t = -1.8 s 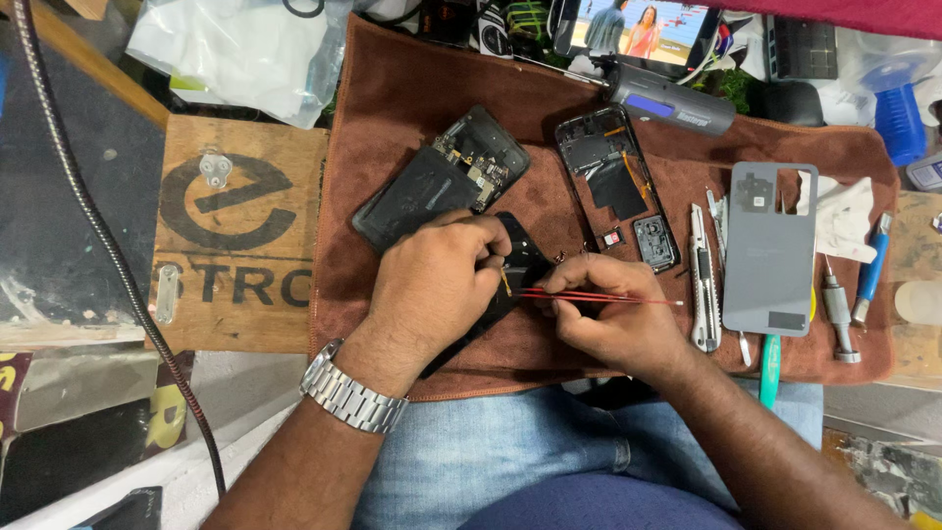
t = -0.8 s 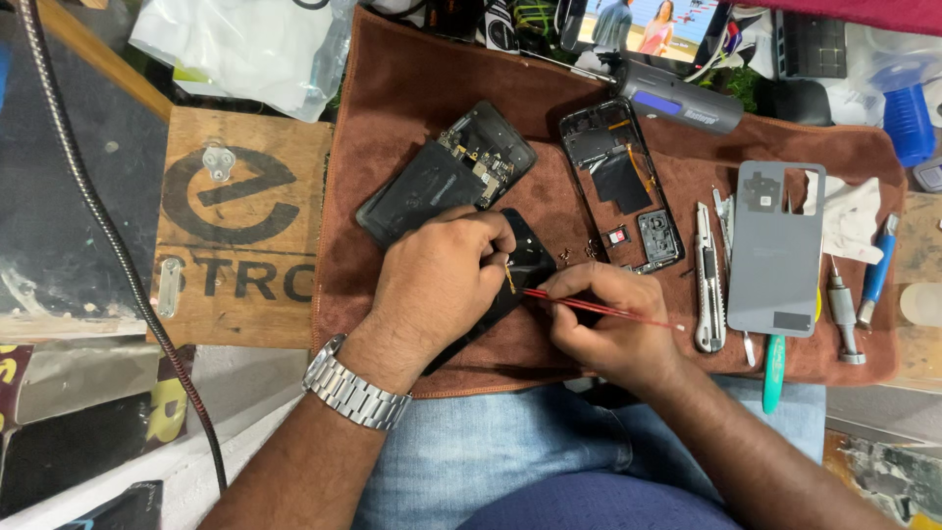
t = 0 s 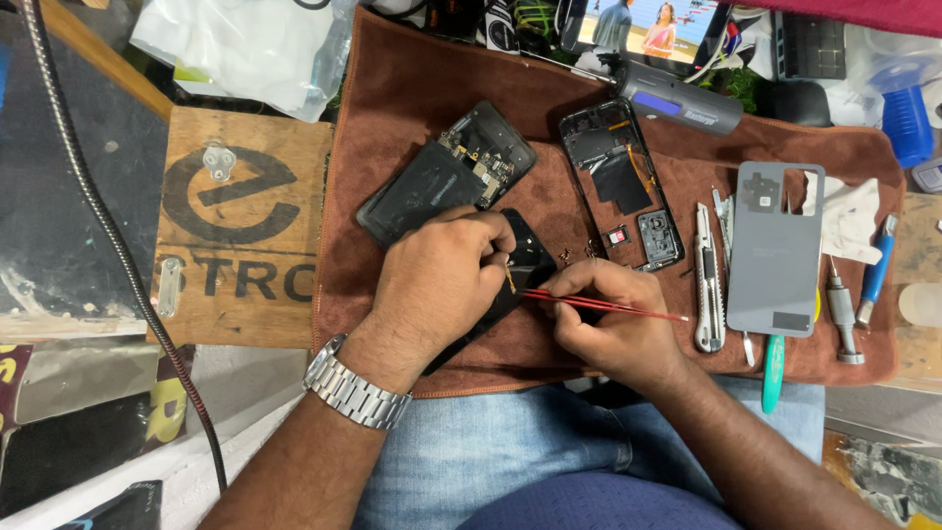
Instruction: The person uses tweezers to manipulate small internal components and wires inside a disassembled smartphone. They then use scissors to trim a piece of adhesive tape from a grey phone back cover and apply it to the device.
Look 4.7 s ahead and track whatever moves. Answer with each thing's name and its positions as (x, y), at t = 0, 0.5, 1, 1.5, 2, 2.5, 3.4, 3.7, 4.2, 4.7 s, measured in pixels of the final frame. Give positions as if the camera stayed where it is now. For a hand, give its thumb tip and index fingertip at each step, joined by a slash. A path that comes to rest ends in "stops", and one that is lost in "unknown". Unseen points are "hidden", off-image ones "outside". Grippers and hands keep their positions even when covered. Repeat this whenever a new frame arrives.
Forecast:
red tweezers: (601, 305) (591, 327) (592, 328) (592, 330) (592, 331) (591, 340) (585, 344) stops

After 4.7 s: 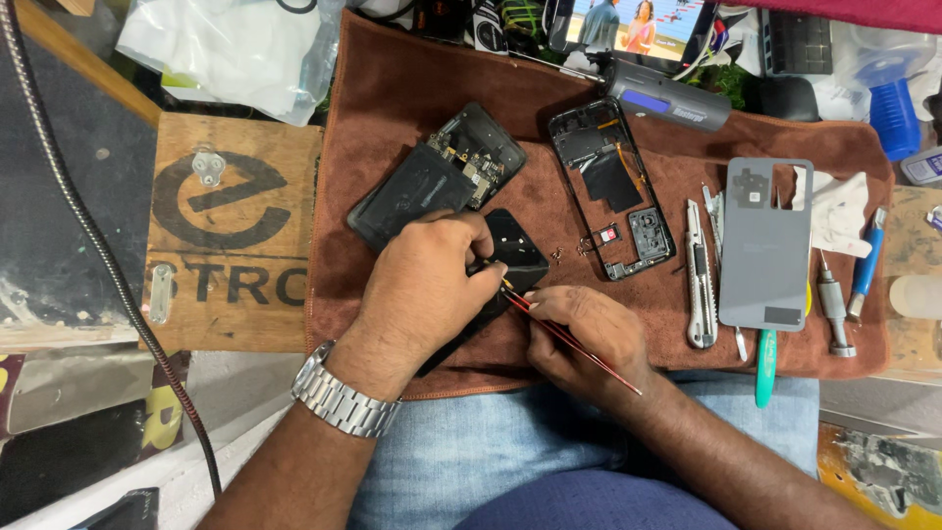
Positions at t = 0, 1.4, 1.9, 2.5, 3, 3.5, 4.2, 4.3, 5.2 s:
red tweezers: (571, 342) (574, 335) (573, 336) (580, 336) (578, 334) (576, 333) (584, 331) (585, 329) (594, 289)
right hand: (534, 317)/(536, 308) (542, 315)/(544, 306) (541, 316)/(541, 305) (548, 313)/(550, 304) (542, 313)/(542, 302) (540, 310)/(539, 302) (550, 308)/(552, 298) (553, 306)/(553, 295) (555, 275)/(558, 259)

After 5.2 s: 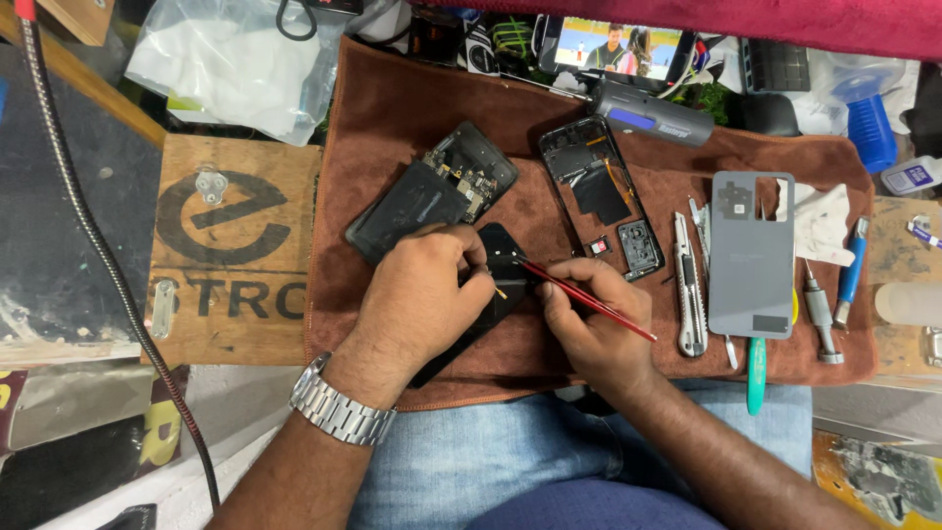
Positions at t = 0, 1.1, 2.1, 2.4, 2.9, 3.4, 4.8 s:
red tweezers: (584, 299) (579, 300) (580, 332) (558, 344) (555, 344) (553, 344) (548, 348)
right hand: (546, 285)/(550, 270) (540, 284)/(546, 266) (540, 304)/(541, 293) (525, 318)/(528, 308) (525, 319)/(524, 308) stops

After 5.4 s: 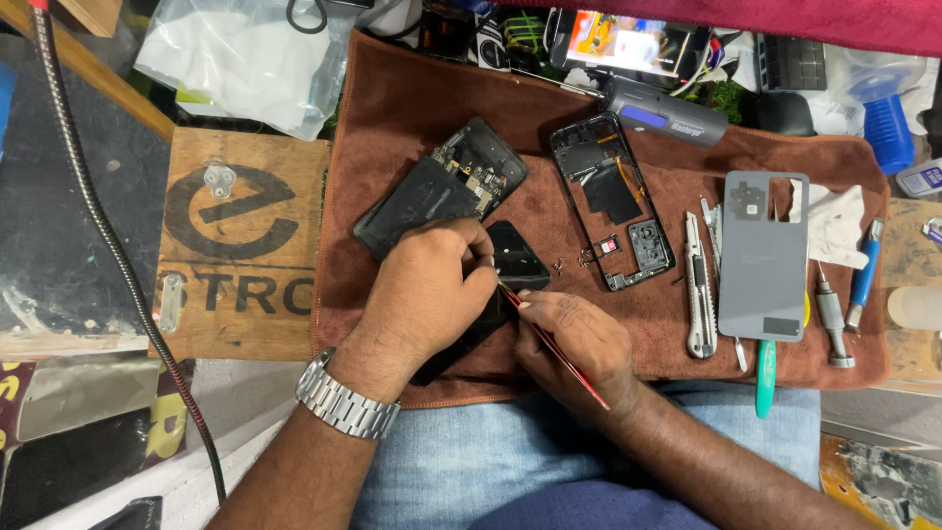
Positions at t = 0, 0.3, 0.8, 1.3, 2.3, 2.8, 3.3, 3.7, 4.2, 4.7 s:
red tweezers: (555, 347) (558, 348) (582, 316) (586, 271) (586, 256) (591, 275) (588, 265) (588, 270) (571, 342) (566, 357)
right hand: (525, 315)/(525, 309) (529, 319)/(528, 309) (548, 286)/(555, 276) (547, 275)/(543, 257) (546, 264)/(538, 254) (549, 274)/(547, 257) (548, 275)/(542, 257) (547, 275)/(542, 259) (537, 314)/(535, 296) (540, 335)/(536, 315)

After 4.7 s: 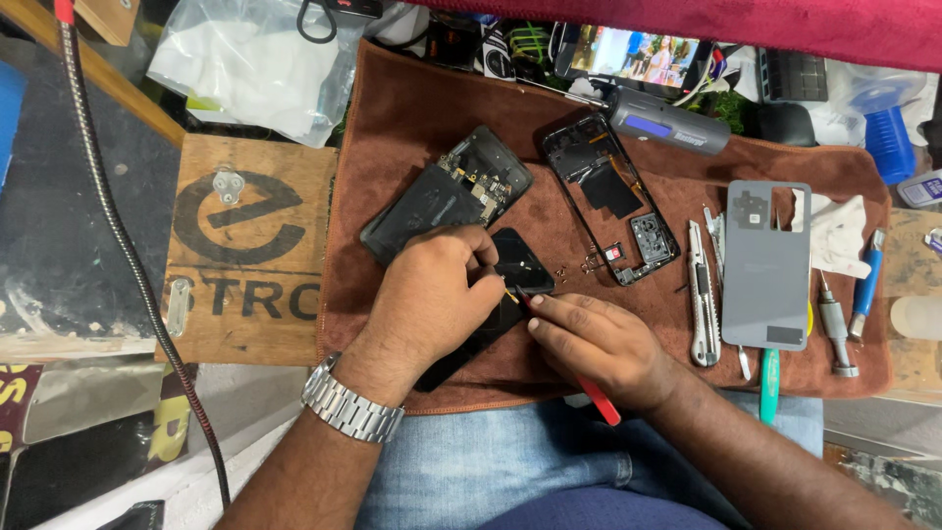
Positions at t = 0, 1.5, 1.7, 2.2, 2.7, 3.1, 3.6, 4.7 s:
red tweezers: (571, 362) (560, 298) (544, 305) (563, 329) (560, 306) (563, 302) (624, 355) (588, 351)
right hand: (545, 340)/(541, 321) (535, 291)/(538, 276) (547, 303)/(528, 285) (550, 325)/(540, 312) (549, 312)/(539, 296) (556, 292)/(549, 284) (601, 341)/(587, 322) (558, 331)/(575, 322)

